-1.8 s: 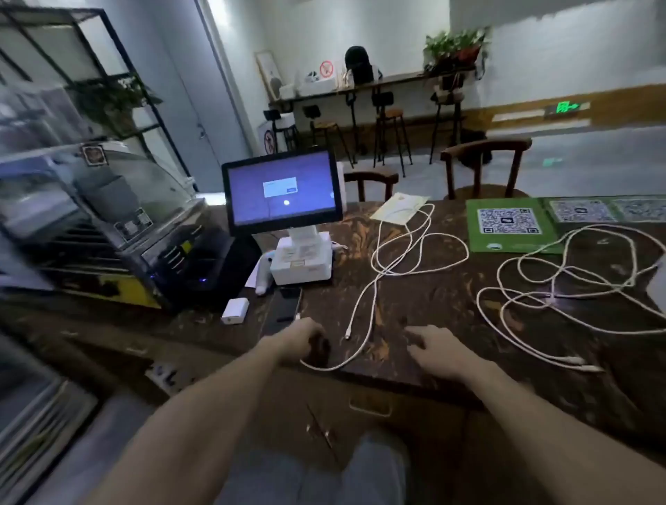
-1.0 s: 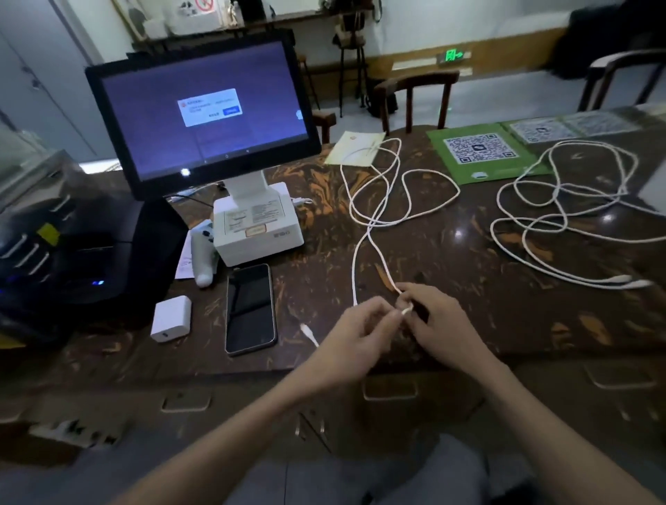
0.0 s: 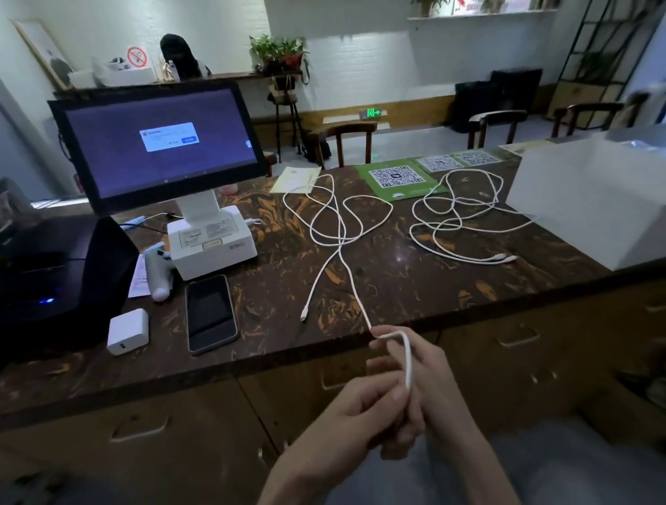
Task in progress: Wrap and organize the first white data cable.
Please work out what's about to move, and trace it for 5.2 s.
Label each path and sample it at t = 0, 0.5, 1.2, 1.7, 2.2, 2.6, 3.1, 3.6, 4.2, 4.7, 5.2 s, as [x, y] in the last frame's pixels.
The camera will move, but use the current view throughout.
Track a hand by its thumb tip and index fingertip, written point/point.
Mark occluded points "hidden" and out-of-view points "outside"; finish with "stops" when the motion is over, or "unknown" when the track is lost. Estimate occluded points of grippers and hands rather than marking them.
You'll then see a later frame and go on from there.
white data cable: [341, 245] [340, 279] [342, 290] [327, 296] [321, 301] [322, 284] [345, 250] [351, 184] [358, 238] [341, 271] [326, 258]
left hand: [415, 383]/[417, 416] [261, 326]/[285, 294] [337, 359]/[334, 404] [314, 367]/[294, 418] [244, 316]/[255, 304] [330, 321]/[331, 290] [323, 232]/[291, 244] [328, 184]/[300, 218] [336, 253]/[343, 248] [286, 188]/[295, 200] [348, 271]/[314, 275]
right hand: [384, 344]/[369, 337] [351, 390]/[359, 407] [353, 375]/[353, 358] [354, 325]/[352, 317] [328, 358]/[330, 369] [333, 333]/[325, 331] [389, 229]/[418, 244] [322, 32]/[323, 88] [348, 253]/[349, 279] [353, 279]/[371, 319] [345, 303]/[357, 315]

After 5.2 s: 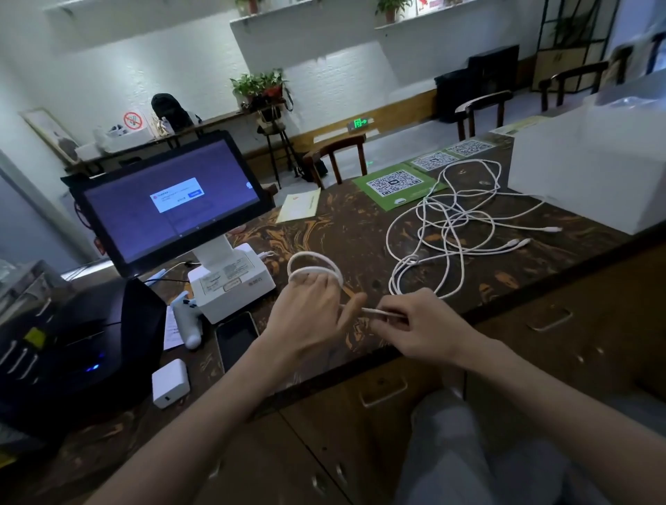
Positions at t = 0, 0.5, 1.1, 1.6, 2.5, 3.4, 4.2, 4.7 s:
white data cable: [341, 279] [390, 300] [329, 246] [328, 322] [316, 248] [314, 282] [376, 346] [354, 268]
left hand: [364, 290]/[333, 298] [384, 365]/[343, 409] [359, 249]/[362, 265] [359, 342]/[312, 351] [297, 242]/[291, 296] [347, 289]/[323, 312] [367, 346]/[348, 391] [337, 246]/[350, 304]
right hand: [368, 321]/[381, 329] [372, 274]/[394, 287] [340, 338]/[366, 359] [397, 350]/[390, 348] [365, 318]/[365, 340] [355, 302]/[377, 332] [399, 305]/[421, 301] [350, 345]/[352, 339]

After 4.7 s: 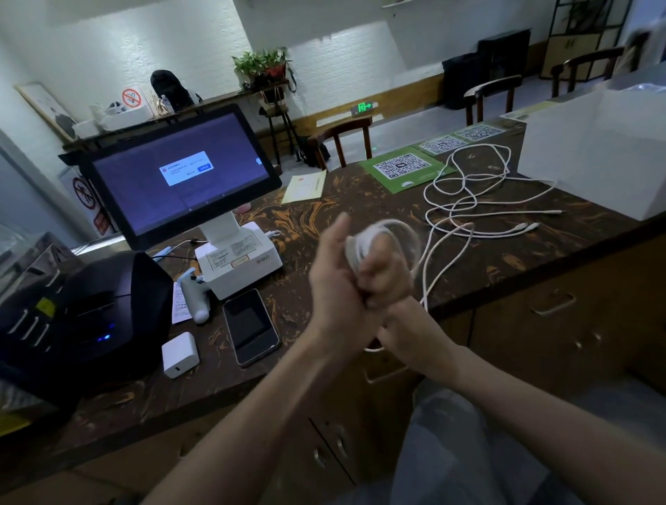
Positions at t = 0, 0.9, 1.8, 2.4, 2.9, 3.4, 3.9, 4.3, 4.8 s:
white data cable: [369, 242] [343, 230] [352, 242] [363, 253] [345, 249] [358, 274] [392, 303] [347, 258] [334, 248]
left hand: [358, 216]/[372, 271] [379, 254]/[348, 270] [382, 245]/[359, 276] [395, 261]/[396, 280] [370, 272]/[343, 288] [387, 292]/[378, 304] [402, 329]/[392, 328] [382, 266]/[391, 271] [365, 257]/[351, 277]
right hand: [361, 320]/[362, 315] [384, 236]/[372, 246] [376, 279]/[393, 309] [384, 284]/[377, 295] [418, 250]/[439, 282] [394, 296]/[394, 296] [389, 263]/[389, 269] [381, 329]/[371, 331] [370, 309]/[386, 333]

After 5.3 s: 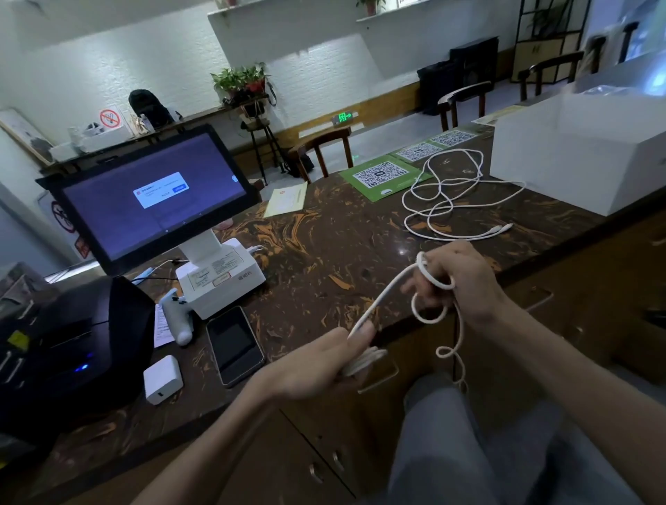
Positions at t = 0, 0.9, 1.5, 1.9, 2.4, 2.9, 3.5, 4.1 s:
white data cable: [364, 354] [357, 326] [387, 337] [437, 403] [404, 358] [421, 364] [388, 339] [424, 318]
left hand: [383, 324]/[352, 373] [337, 305]/[367, 309] [409, 338]/[407, 327] [434, 419]/[427, 439] [444, 379]/[441, 379] [462, 385]/[451, 394] [425, 364]/[410, 385] [425, 295]/[435, 312]
right hand: [424, 271]/[416, 295] [403, 378]/[419, 415] [431, 359]/[429, 372] [452, 383]/[462, 391] [452, 391]/[450, 381] [448, 375]/[439, 371] [471, 365]/[471, 357] [416, 362]/[422, 390]

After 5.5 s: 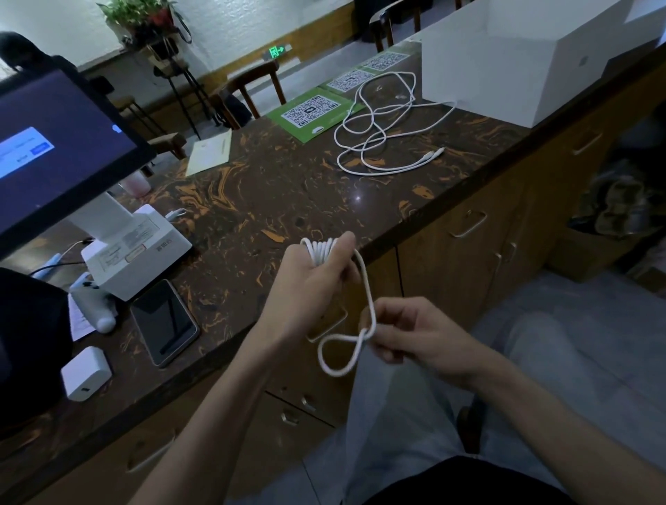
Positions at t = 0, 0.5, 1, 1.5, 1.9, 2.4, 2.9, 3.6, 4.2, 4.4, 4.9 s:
white data cable: [323, 252] [325, 261] [355, 288] [374, 302] [398, 322] [342, 293] [326, 262] [359, 289] [371, 336] [371, 297] [318, 191]
left hand: [353, 238]/[348, 289] [352, 262]/[350, 294] [399, 284]/[402, 299] [409, 313]/[399, 333] [410, 337]/[394, 349] [365, 312]/[346, 332] [349, 264]/[347, 288] [390, 293]/[393, 323] [371, 275]/[381, 370] [369, 272]/[408, 315] [359, 191]/[363, 218]
right hand: [369, 334]/[361, 337] [382, 303]/[370, 317] [417, 262]/[413, 292] [412, 283]/[404, 312] [407, 289]/[419, 300] [403, 261]/[392, 284] [369, 306]/[365, 335] [400, 284]/[388, 275] [445, 157]/[441, 183] [422, 182]/[423, 203] [411, 298]/[428, 318]

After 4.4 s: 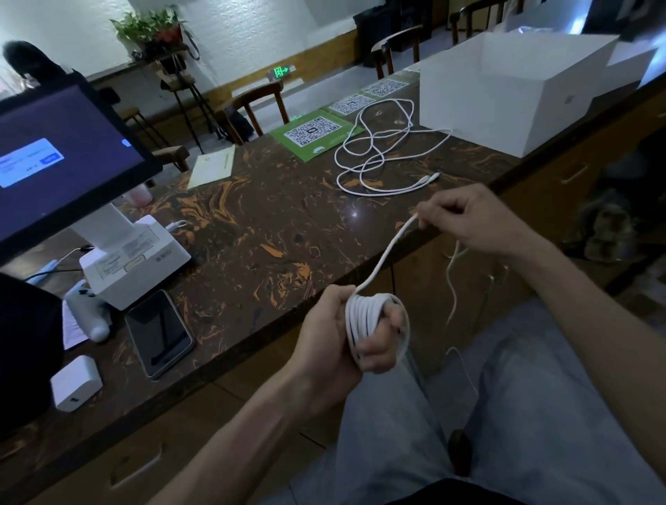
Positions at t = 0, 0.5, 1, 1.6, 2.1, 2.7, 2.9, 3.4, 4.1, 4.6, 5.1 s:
white data cable: [366, 315] [319, 212] [426, 265] [327, 233] [445, 221] [386, 162] [404, 226] [418, 214] [397, 197] [388, 223] [426, 270]
left hand: [366, 291]/[402, 335] [358, 214]/[361, 239] [427, 215]/[446, 292] [373, 242]/[353, 258] [469, 243]/[475, 253] [429, 161]/[423, 192] [446, 232]/[422, 264] [417, 188]/[431, 220] [409, 177]/[427, 186] [424, 233]/[405, 255] [445, 230]/[422, 279]
right hand: [418, 207]/[418, 226] [405, 317]/[422, 338] [380, 210]/[405, 259] [407, 264]/[451, 278] [416, 265]/[426, 262] [425, 272]/[453, 288] [443, 231]/[466, 242] [421, 194]/[442, 234] [406, 261]/[425, 273] [437, 267]/[429, 269] [460, 249]/[446, 263]

